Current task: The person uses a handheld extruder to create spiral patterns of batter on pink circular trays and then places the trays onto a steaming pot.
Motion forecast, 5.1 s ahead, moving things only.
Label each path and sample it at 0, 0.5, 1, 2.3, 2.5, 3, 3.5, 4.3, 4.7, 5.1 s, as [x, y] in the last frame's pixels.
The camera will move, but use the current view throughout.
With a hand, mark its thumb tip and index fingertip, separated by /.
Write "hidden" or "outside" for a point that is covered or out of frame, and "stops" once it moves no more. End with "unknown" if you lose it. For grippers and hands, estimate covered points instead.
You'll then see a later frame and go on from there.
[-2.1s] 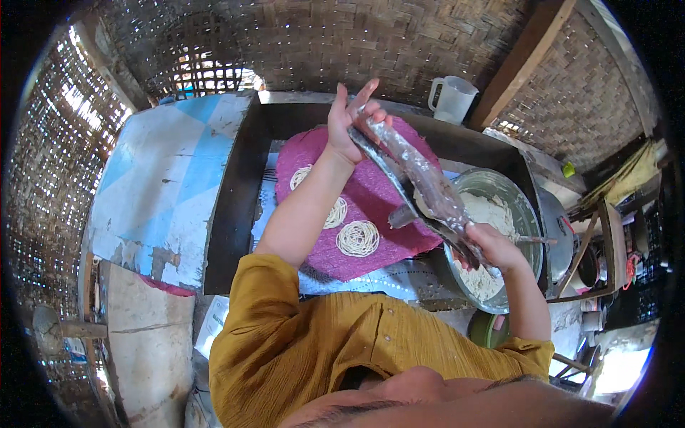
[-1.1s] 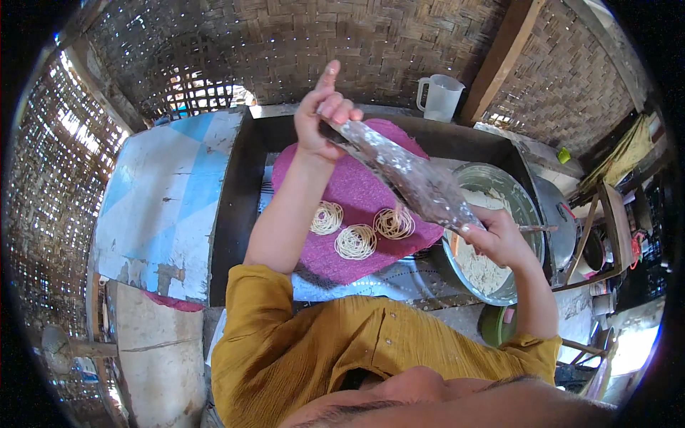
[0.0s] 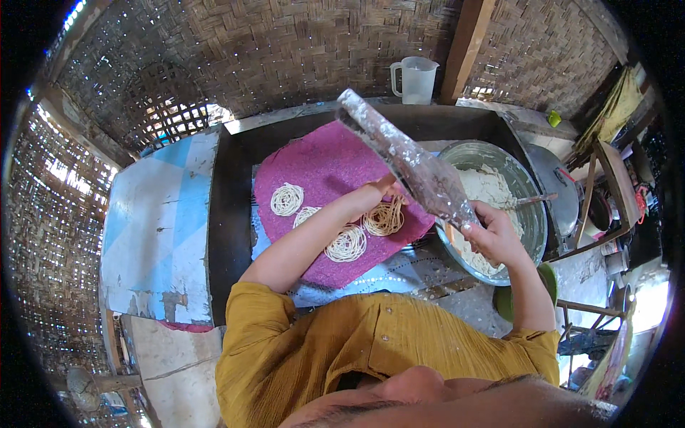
metal extruder barrel with flat handles: [402, 184] [427, 179] [449, 190] [354, 206] [346, 227] [378, 202] [362, 206] [440, 147] [514, 182] [511, 172]
wooden extruder plunger with handles: [422, 175] [451, 168] [457, 155] [463, 230] [456, 239] [471, 232] [461, 234] [475, 188] [501, 202] [496, 205]
knife with brown handle: [528, 200] [528, 200] [528, 200] [528, 200] [530, 212] [506, 229] [500, 204] [554, 187] [595, 189] [613, 210]
left hand: [400, 177]/[407, 191] [382, 204]/[382, 167] [439, 203]/[438, 195] [400, 209]/[397, 182] [406, 220]/[402, 192] [414, 215]/[410, 189] [399, 216]/[390, 190] [459, 164]/[453, 144] [520, 193]/[517, 168] [517, 177]/[509, 160]
right hand: [464, 226]/[461, 213] [481, 207]/[462, 226] [455, 191]/[467, 165] [512, 204]/[516, 186] [525, 216]/[526, 216] [501, 225]/[502, 227] [498, 215]/[498, 214] [557, 205]/[548, 201] [591, 197]/[590, 179] [589, 204]/[591, 198]

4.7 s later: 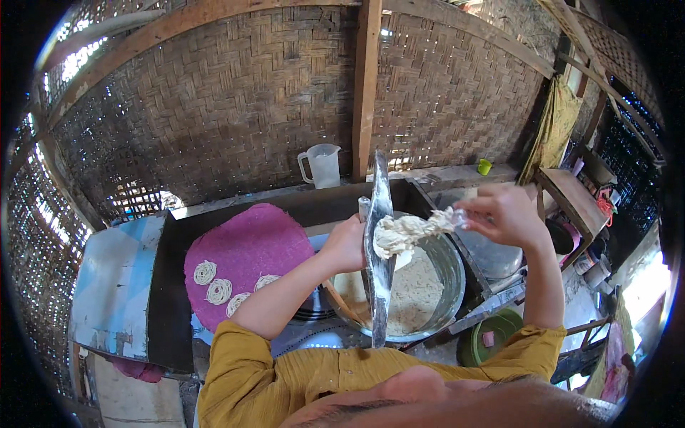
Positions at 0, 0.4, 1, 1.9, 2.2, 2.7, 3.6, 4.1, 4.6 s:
metal extruder barrel with flat handles: [378, 241] [381, 233] [388, 234] [364, 232] [375, 238] [372, 221] [332, 205] [251, 213] [278, 270]
wooden extruder plunger with handles: [367, 262] [370, 266] [375, 269] [356, 255] [364, 263] [393, 257] [361, 254] [334, 268] [359, 257]
knife with brown handle: [447, 220] [454, 231] [451, 225] [433, 221] [434, 219] [417, 189] [426, 247] [435, 297] [435, 297]
left hand: [385, 250]/[383, 228] [386, 236]/[379, 223] [390, 241]/[380, 225] [371, 238]/[364, 221] [382, 244]/[374, 226] [369, 219]/[373, 210] [336, 212]/[337, 204] [283, 235]/[286, 214] [298, 289]/[301, 265]
right hand: [465, 230]/[461, 212] [446, 238]/[445, 231] [439, 237]/[440, 235] [460, 226]/[468, 220] [423, 239]/[428, 230] [431, 226]/[433, 218] [432, 264]/[433, 257] [397, 264]/[340, 277] [350, 290]/[378, 218]

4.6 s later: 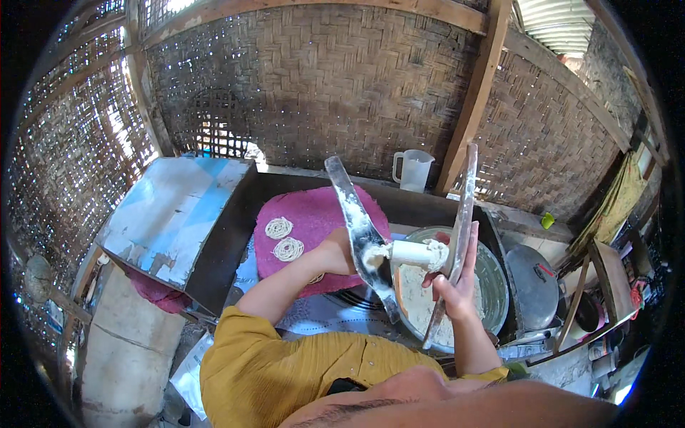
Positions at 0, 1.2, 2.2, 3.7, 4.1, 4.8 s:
metal extruder barrel with flat handles: [366, 246] [310, 224] [310, 204] hidden [345, 192] [368, 216]
wooden extruder plunger with handles: [451, 255] [356, 194] [328, 191] hidden [370, 194] [389, 199]
left hand: [378, 268]/[388, 248] [236, 168]/[289, 90] [248, 146]/[265, 152] [329, 199]/[342, 216] [316, 249]/[317, 235] [308, 137]/[338, 135]
right hand: [437, 279]/[473, 227] [419, 238]/[360, 255] [380, 231]/[373, 239] unknown

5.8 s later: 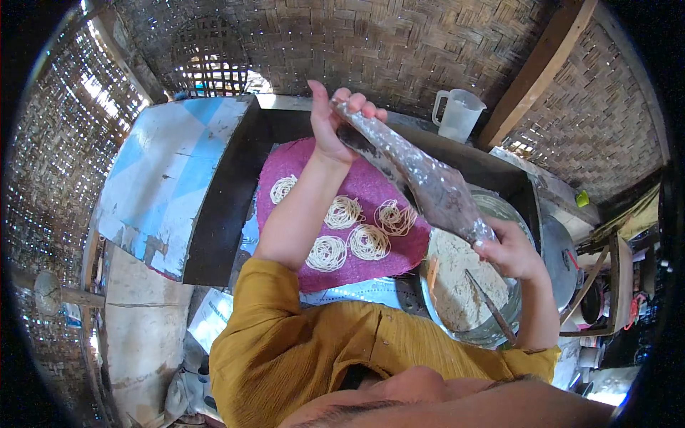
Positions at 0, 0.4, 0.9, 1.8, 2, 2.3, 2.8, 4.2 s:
metal extruder barrel with flat handles: [402, 187] [392, 195] [402, 192] [397, 161] [324, 173] [241, 244] [216, 217] [359, 237]
wooden extruder plunger with handles: [432, 187] [426, 201] [433, 199] [427, 158] [346, 157] [207, 232] [172, 224] [303, 233]
pink circular tray: [344, 214] [344, 214] [344, 214] [344, 214] [344, 214] [341, 207] [345, 208] [342, 194]
left hand: [303, 85]/[333, 102] [303, 89]/[328, 113] [415, 164]/[421, 177] [392, 199]/[393, 154] [361, 176]/[351, 149] [232, 208]/[253, 201] [201, 205]/[224, 183] [346, 209]/[395, 212]
right hand: [476, 247]/[469, 226] [469, 261]/[460, 231] [473, 258]/[466, 231] [458, 231]/[446, 211] [430, 200]/[417, 173] [424, 195]/[423, 196] [423, 206]/[424, 202] [384, 277]/[392, 269]

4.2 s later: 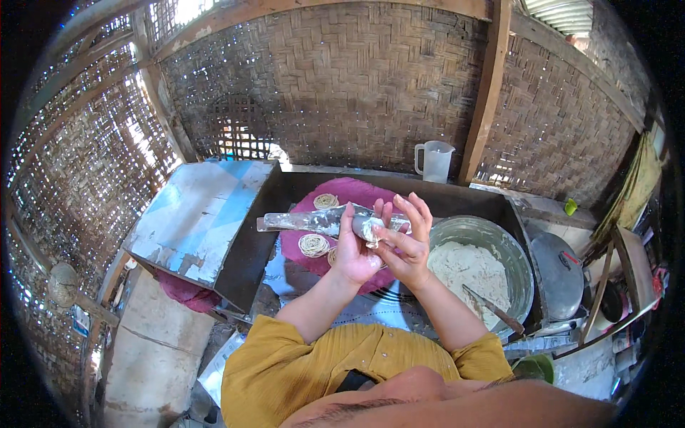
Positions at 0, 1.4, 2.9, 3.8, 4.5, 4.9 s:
metal extruder barrel with flat handles: [355, 223] [355, 222] [277, 231] [227, 235] [240, 254] [234, 260]
wooden extruder plunger with handles: [319, 221] [314, 220] [259, 218] [212, 224] [211, 243] [206, 254]
left hand: [346, 206]/[376, 202] [363, 207]/[387, 207] [265, 222]/[292, 215] [215, 232]/[237, 218] [260, 254]/[259, 231] [254, 262]/[251, 242]
right hand: [375, 247]/[376, 230] [408, 254]/[412, 247] [554, 339]/[557, 332] [505, 369]/[510, 362] [397, 270]/[396, 255] [387, 266]/[383, 249]

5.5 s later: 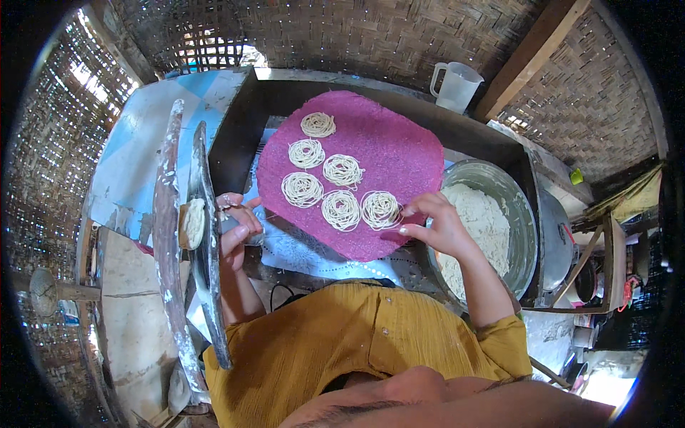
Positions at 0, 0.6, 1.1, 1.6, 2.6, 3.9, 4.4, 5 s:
metal extruder barrel with flat handles: [208, 227] [197, 245] [200, 244] [218, 234] [218, 241] [222, 252] [234, 236] [305, 189]
wooden extruder plunger with handles: [170, 227] [158, 244] [164, 247] [183, 238] [179, 240] [187, 254] [201, 240] [338, 183]
loose batter spiral: [380, 210] [380, 210] [378, 209] [431, 207] [436, 231] hidden hidden hidden
left hand: [241, 232]/[235, 194] [229, 244]/[223, 206] [238, 249]/[227, 209] [252, 244]/[243, 209] [256, 244]/[249, 207] [264, 251]/[257, 220] [275, 243]/[269, 213] [335, 200]/[329, 187]
right hand: [406, 234]/[413, 220] [424, 271]/[420, 258] [388, 211]/[391, 195] [463, 205]/[469, 191] [449, 211]/[437, 227] [392, 241]/[391, 209] [423, 231]/[423, 206] [486, 233]/[486, 219]

